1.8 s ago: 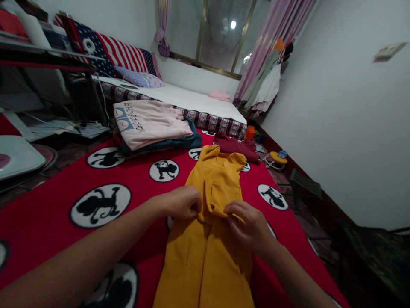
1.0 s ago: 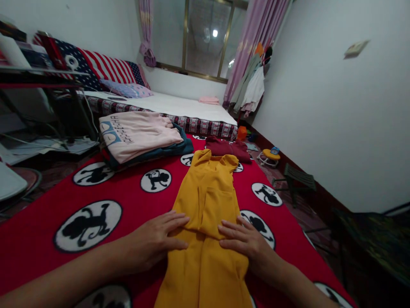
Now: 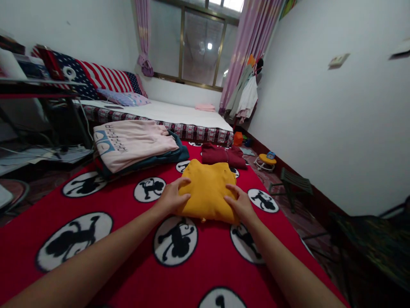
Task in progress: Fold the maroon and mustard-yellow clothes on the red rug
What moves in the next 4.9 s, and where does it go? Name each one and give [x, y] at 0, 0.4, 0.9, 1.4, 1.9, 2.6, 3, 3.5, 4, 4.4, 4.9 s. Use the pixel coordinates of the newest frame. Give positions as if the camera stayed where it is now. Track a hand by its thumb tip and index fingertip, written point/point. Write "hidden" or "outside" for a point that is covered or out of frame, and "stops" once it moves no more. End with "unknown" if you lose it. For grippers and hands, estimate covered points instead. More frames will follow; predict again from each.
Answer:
mustard-yellow garment: [208, 192] [206, 194] [206, 194] [216, 151] [210, 182] [209, 183] [210, 184] [210, 185] [213, 185] [213, 188] [210, 189]
left hand: [189, 196]/[190, 182] [212, 190]/[214, 181] [195, 172]/[188, 165] unknown
right hand: [226, 198]/[226, 188] [216, 182]/[212, 174] [223, 179]/[234, 172] [236, 148]/[240, 141] [238, 201]/[231, 191] [233, 199]/[226, 188] [237, 195]/[231, 184] [236, 201]/[232, 203] [230, 203]/[232, 211] [231, 185]/[231, 189] [216, 172]/[219, 166]

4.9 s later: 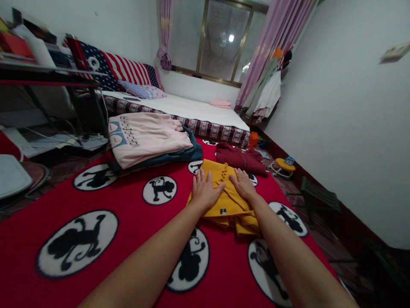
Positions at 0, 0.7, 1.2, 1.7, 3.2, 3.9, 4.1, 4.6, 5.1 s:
mustard-yellow garment: [224, 195] [224, 193] [226, 194] [227, 199] hidden [240, 152] stops
left hand: [225, 185]/[210, 172] [226, 189]/[209, 173] [230, 196]/[212, 173] [228, 192]/[212, 175] [193, 166]/[195, 165] [202, 172]/[203, 169] [203, 173]/[204, 170] [205, 177]/[207, 173] [205, 178]/[207, 174]
right hand: [231, 177]/[234, 170] [241, 205]/[240, 196] [250, 219]/[247, 219] [225, 171]/[229, 160] unknown

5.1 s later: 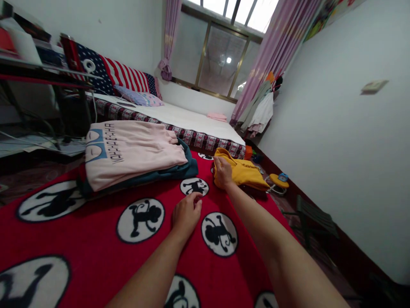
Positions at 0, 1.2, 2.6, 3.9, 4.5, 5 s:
mustard-yellow garment: [240, 172] [243, 181] stops
pale pink printed sweatshirt: [133, 151] [133, 151] [142, 146] [193, 229] [315, 243] [181, 270]
left hand: [200, 202]/[203, 196] [198, 204]/[202, 198] [146, 153]/[143, 143] [174, 224]/[163, 201] [162, 217]/[168, 206] [94, 195]/[107, 185]
right hand: [213, 162]/[210, 163] [196, 208]/[197, 194] [204, 238]/[198, 233] [202, 238]/[211, 219] [353, 225]/outside [210, 280]/[208, 258]

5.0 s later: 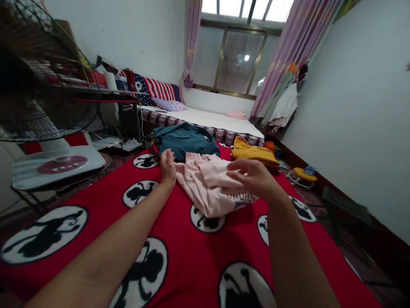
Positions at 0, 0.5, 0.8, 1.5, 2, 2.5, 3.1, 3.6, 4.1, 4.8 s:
pale pink printed sweatshirt: [215, 182] [217, 185] [242, 181] [227, 184] [222, 195] [220, 195] [220, 194] [211, 188] [215, 202] [219, 205]
left hand: [170, 152]/[172, 150] [185, 167]/[185, 161] [186, 168]/[187, 165] [194, 175]/[192, 177] [181, 196]/[169, 201] [205, 186]/[201, 166] [200, 179]/[200, 181] unknown
right hand: [229, 174]/[228, 171] [214, 183]/[217, 169] [284, 171]/[299, 163] [232, 184]/[235, 188] [232, 187]/[231, 188] [224, 182]/[224, 185] [243, 178]/[243, 179] [216, 182]/[222, 159] [237, 170]/[244, 177] [246, 172]/[248, 176]

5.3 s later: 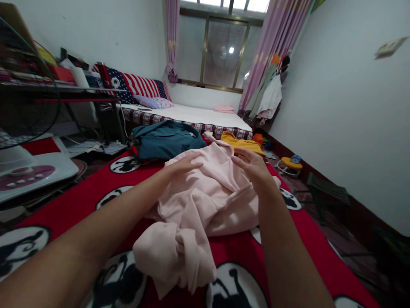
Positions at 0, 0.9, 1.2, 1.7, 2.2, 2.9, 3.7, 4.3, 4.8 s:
pale pink printed sweatshirt: [206, 197] [211, 197] [211, 194] [211, 193] [212, 196] [215, 193] [211, 194] [215, 193] [214, 192]
left hand: [204, 164]/[202, 154] [201, 183]/[201, 174] [201, 183]/[200, 173] [200, 178]/[198, 168] [177, 160]/[186, 157] unknown
right hand: [231, 156]/[234, 146] [253, 188]/[254, 186] [241, 184]/[238, 178] [236, 157]/[241, 149] [209, 179]/[210, 174] [210, 180]/[210, 174] [209, 180]/[210, 175] [227, 197]/[225, 193] [284, 213]/[277, 211]

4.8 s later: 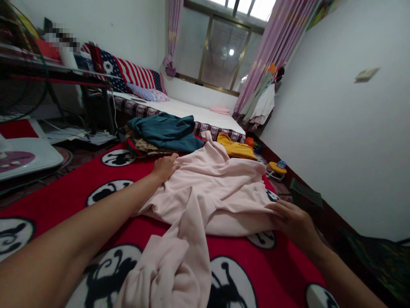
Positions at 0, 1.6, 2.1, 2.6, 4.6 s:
left hand: [179, 164]/[176, 157] [196, 142]/[189, 126] [191, 167]/[190, 158] [186, 157]/[185, 151] unknown

